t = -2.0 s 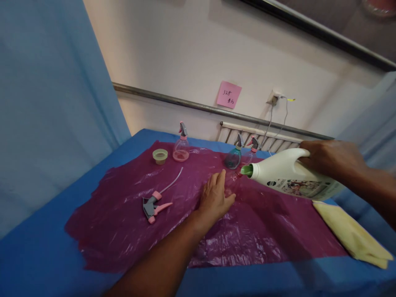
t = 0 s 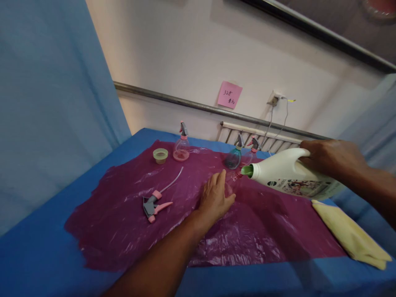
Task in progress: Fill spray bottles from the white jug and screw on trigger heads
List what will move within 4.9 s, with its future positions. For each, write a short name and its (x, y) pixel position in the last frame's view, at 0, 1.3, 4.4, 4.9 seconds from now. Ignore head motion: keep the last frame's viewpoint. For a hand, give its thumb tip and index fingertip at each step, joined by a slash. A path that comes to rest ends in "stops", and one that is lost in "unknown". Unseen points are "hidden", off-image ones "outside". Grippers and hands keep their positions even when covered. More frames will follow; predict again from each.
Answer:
white jug with green spout: (293, 174) (293, 174) (301, 181) (301, 181)
clear pink spray bottle: (231, 185) (231, 184) (222, 187) (224, 187)
pink and grey trigger head: (151, 205) (151, 205) (257, 139) (236, 166)
left hand: (232, 196)/(225, 172) (232, 196)/(225, 171) (228, 194)/(217, 173) unknown
right hand: (300, 156)/(306, 157) (300, 156)/(306, 158) (255, 144)/(254, 142) (233, 169)/(228, 168)

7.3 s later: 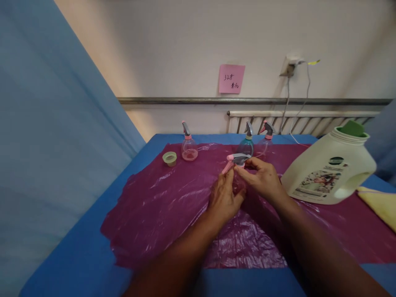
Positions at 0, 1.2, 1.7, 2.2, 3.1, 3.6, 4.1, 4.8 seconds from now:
left hand: (244, 190)/(236, 166) (242, 189)/(234, 163) (244, 188)/(233, 162) (243, 188)/(234, 164) (244, 186)/(231, 161) (245, 188)/(227, 159) (244, 189)/(226, 162) (245, 192)/(226, 165)
right hand: (236, 167)/(238, 168) (238, 165)/(238, 159) (233, 166)/(236, 160) (229, 162)/(240, 162) (230, 164)/(239, 162) (239, 166)/(237, 155) (242, 168)/(241, 152) (238, 170)/(238, 164)

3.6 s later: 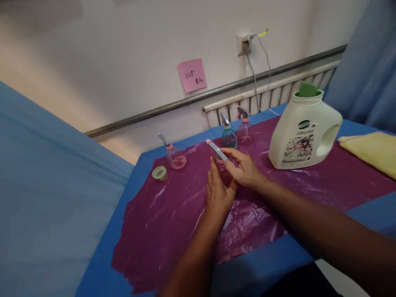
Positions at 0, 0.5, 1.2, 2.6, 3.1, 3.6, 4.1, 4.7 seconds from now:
clear pink spray bottle: (225, 174) (227, 173) (231, 173) (196, 152) stops
pink and grey trigger head: (218, 152) (218, 154) (221, 153) (186, 134) stops
teal spray bottle: (229, 139) (229, 139) (229, 139) (232, 140) (229, 155) (229, 174) (228, 175) (228, 177)
green and grey trigger head: (225, 120) (225, 120) (225, 120) (223, 119) (220, 130) (222, 155) (221, 160) (226, 162)
left hand: (237, 179)/(212, 158) (236, 180)/(212, 160) (238, 182)/(213, 163) (234, 184)/(235, 184) (230, 178)/(213, 164) (238, 181)/(222, 169) unknown
right hand: (222, 162)/(217, 152) (225, 162)/(220, 148) (222, 166)/(222, 160) (218, 120)/(220, 109) (221, 135)/(222, 133) (223, 169)/(223, 155) (225, 168)/(225, 147) (224, 169)/(227, 146)

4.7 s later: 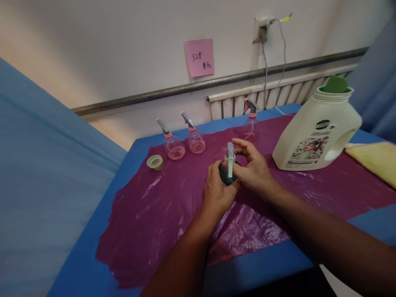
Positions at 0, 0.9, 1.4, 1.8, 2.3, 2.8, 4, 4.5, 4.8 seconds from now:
white jug with green spout: (317, 131) (317, 131) (317, 131) (317, 131) (317, 131) hidden (296, 144) (300, 143) (302, 143)
teal spray bottle: (227, 172) (234, 171) (237, 170) (234, 169) (229, 166) (227, 167) (227, 164) (229, 165) (231, 166)
green and grey trigger head: (230, 157) (185, 181) (161, 226) (158, 217) stops
right hand: (227, 164)/(232, 140) (193, 189)/(180, 176) (159, 217)/(154, 224) (197, 202)/(181, 192) (355, 135)/(366, 126) unknown

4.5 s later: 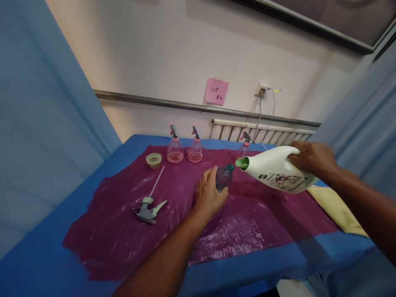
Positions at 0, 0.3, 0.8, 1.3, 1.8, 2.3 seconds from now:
right hand: (286, 153)/(291, 154) (286, 153)/(291, 153) (286, 150)/(291, 150) (286, 149)/(292, 149) stops

